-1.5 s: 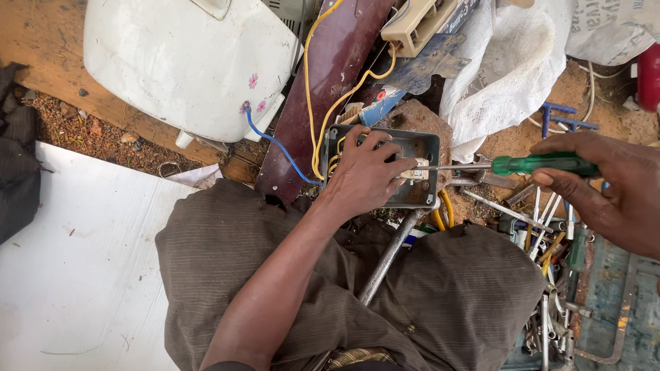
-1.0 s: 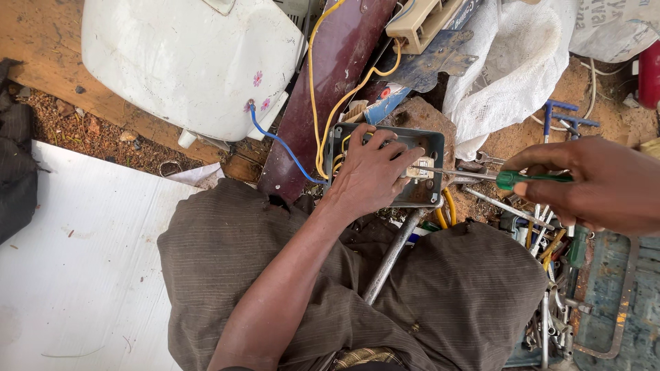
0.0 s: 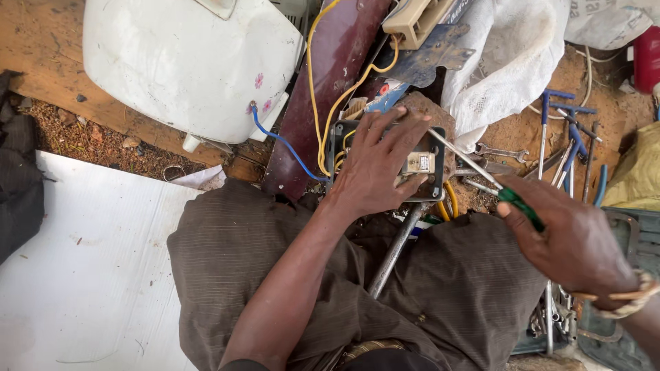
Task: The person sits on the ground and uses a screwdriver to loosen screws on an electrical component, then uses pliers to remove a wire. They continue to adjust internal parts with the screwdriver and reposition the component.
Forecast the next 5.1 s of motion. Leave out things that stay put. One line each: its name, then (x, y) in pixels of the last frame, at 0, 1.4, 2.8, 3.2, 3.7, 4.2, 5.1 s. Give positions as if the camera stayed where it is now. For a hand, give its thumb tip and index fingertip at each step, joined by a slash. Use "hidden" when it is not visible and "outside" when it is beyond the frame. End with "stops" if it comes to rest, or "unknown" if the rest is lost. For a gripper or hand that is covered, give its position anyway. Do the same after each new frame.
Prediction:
green-handled screwdriver: (499, 192) (369, 99) (455, 176) (493, 203) (529, 144) (521, 145) (505, 138)
metal-handled hammer: (395, 250) (474, 221) (417, 275) stops
dark electrical switch box: (390, 163) (416, 163) (405, 158) (408, 156) (414, 149) (415, 147) (411, 136)
left hand: (419, 183)/(425, 127) (385, 127)/(378, 125) (430, 157)/(423, 148) (465, 200)/(477, 185) (418, 171)/(456, 142) (428, 168)/(452, 140) (426, 160)/(427, 129)
right hand: (498, 214)/(497, 181) (470, 227)/(447, 222) (441, 266)/(465, 235) (519, 223)/(563, 196) (537, 144)/(599, 128) (531, 150)/(601, 133) (585, 142)/(556, 159)

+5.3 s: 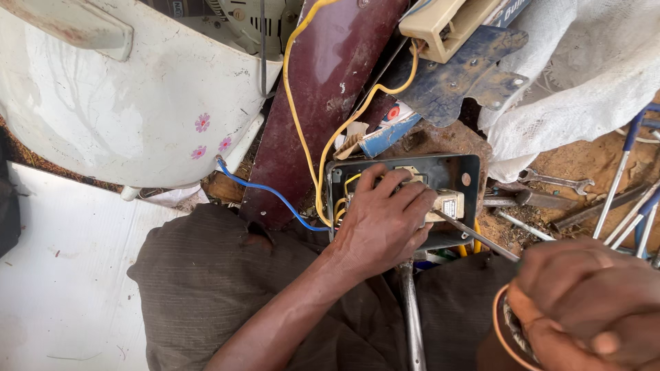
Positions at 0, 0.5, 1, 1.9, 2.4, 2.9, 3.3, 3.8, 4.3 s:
green-handled screwdriver: (510, 258) (542, 257) (535, 269) (536, 270) (545, 275) (527, 275) (479, 247) (519, 337) (549, 292)
dark electrical switch box: (404, 202) (391, 220) (387, 221) (384, 211) (390, 192) (395, 208) (395, 210) (395, 218) (401, 214)
left hand: (424, 228)/(430, 192) (415, 243)/(436, 224) (413, 249)/(439, 222) (401, 263)/(417, 192) (397, 230)/(412, 184) (398, 257)/(418, 202) (406, 269)/(422, 210) (457, 255)/(455, 235) (432, 252)/(439, 233)
right hand: (604, 327)/(609, 324) (589, 278)/(602, 254) (606, 343)/(561, 273) (537, 302)/(541, 266) (550, 304)/(543, 272) (541, 298)/(548, 251) (547, 292)/(525, 255) (538, 362)/(577, 273) (475, 277)/(495, 258)

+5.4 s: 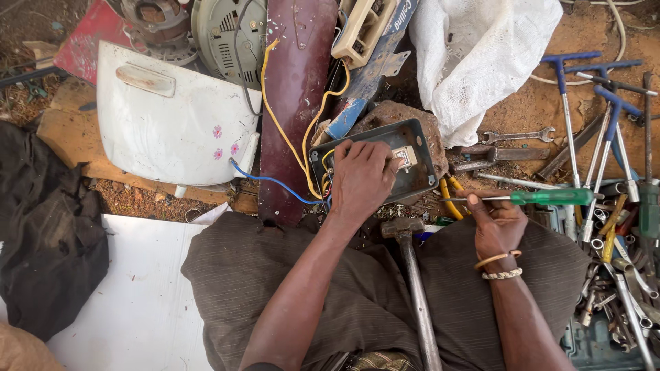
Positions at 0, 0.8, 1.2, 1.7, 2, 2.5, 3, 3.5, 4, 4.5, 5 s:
green-handled screwdriver: (521, 198) (487, 186) (493, 186) (488, 184) (485, 185) (474, 187) stops
dark electrical switch box: (375, 165) (388, 167) (389, 174) (385, 175) (385, 175) (382, 180) (370, 182) (362, 179) (368, 182) (373, 178) (378, 174)
beige metal relay component with label: (403, 157) (403, 157) (403, 157) (403, 157) (403, 157) (403, 157) (393, 170) (396, 168) (452, 166) (518, 151) (520, 160)
left hand: (399, 162)/(389, 159) (420, 171)/(409, 168) (379, 209)/(369, 209) outside (218, 304)/(206, 293) (404, 192)/(396, 160) (367, 215)/(342, 156) (356, 213)/(336, 157) (368, 214)/(342, 161) (363, 195)/(344, 160) (375, 205)/(354, 151)
right hand: (469, 199)/(472, 194) (475, 207)/(477, 201) (477, 208)/(481, 201) (471, 211)/(471, 204) (479, 203)/(471, 197) (470, 205)/(474, 189) (386, 193)/(379, 158) (383, 188)/(383, 159) (442, 180)/(435, 169) (512, 152)/(524, 148) (384, 195)/(387, 155)

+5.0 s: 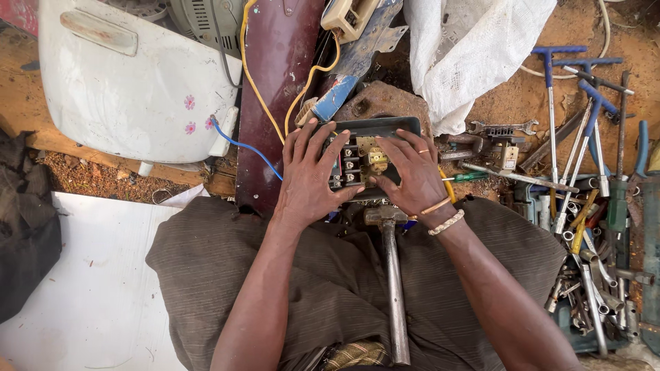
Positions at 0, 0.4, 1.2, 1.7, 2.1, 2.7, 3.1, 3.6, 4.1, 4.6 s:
dark electrical switch box: (367, 159) (366, 160) (365, 160) (364, 159) (357, 158) (358, 158) (359, 155) (363, 157) (361, 158) (344, 158)
blue wire: (247, 147) (247, 147) (247, 147) (247, 147) (247, 147) (238, 146) (221, 180) (232, 162) (238, 172) (238, 172)
left hand: (364, 191)/(345, 132) (357, 189)/(341, 131) (357, 188)/(347, 127) (341, 183)/(311, 123) (275, 173)/(270, 145) (285, 190)/(271, 166) (282, 190)/(270, 192) (301, 186)/(291, 163) (313, 153)/(312, 144) (326, 152)/(323, 144)
right hand: (374, 182)/(379, 139) (368, 173)/(374, 143) (376, 170)/(384, 140) (374, 173)/(391, 128) (306, 207)/(306, 135) (316, 195)/(317, 138) (317, 191)/(320, 133) (317, 192)/(315, 138) (342, 198)/(352, 140) outside

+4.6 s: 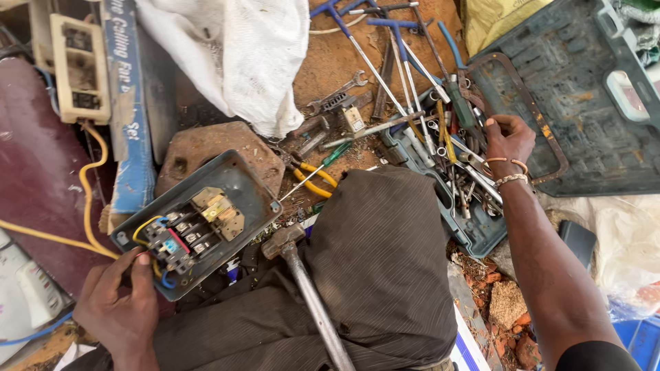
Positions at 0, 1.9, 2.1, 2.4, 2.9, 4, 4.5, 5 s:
dark electrical switch box: (198, 224) (202, 232) (196, 238) (196, 238) (163, 269) (107, 324) stops
blue-handled rusty pliers: (443, 62) hidden (425, 163) (344, 284) (291, 221) (190, 230) (196, 230) (192, 201)
blue wire: (36, 334) (36, 334) (36, 334) (36, 334) (36, 334) (67, 339) (61, 341) (52, 333)
left hand: (141, 258)/(133, 252) (130, 329)/(99, 326) outside/(271, 340) (269, 367)/(277, 325) (115, 351)/(96, 339) (127, 328)/(118, 326) (118, 337)/(113, 332) (124, 353)/(13, 325)

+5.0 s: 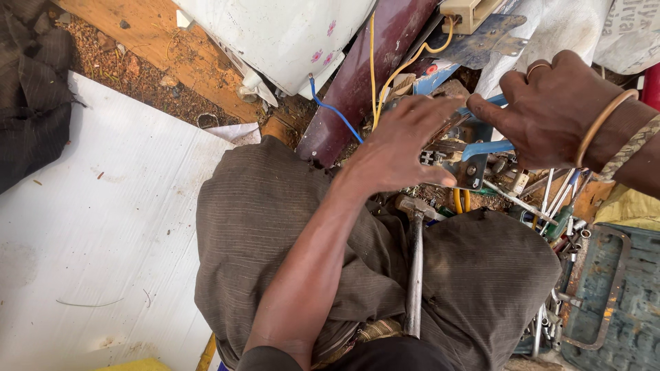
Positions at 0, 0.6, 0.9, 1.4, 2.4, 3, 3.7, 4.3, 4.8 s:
dark electrical switch box: (443, 146) (436, 143) (450, 143) (447, 139) (449, 140) (437, 139) (430, 135) (445, 141) (444, 144)
blue-handled rusty pliers: (472, 129) (484, 123) (484, 118) (476, 106) (514, 115) (479, 105) (456, 98) (477, 104) (510, 102)
blue wire: (335, 111) (335, 111) (335, 111) (335, 111) (316, 147) (313, 136) (328, 144) hidden hidden
left hand: (454, 172)/(449, 93) (460, 166)/(452, 90) (463, 177)/(467, 82) (465, 156)/(456, 78) (408, 162)/(382, 111) (393, 153)/(386, 117) (450, 144)/(439, 61) (448, 120)/(428, 58) (405, 151)/(381, 89)
right hand: (507, 145)/(481, 94) (554, 139)/(591, 24) (535, 83)/(526, 52) (521, 66)/(511, 68) (605, 105)/(620, 54) (522, 61)/(539, 38) (508, 41)/(482, 52) (556, 37)/(539, 41) (632, 70)/(616, 34)

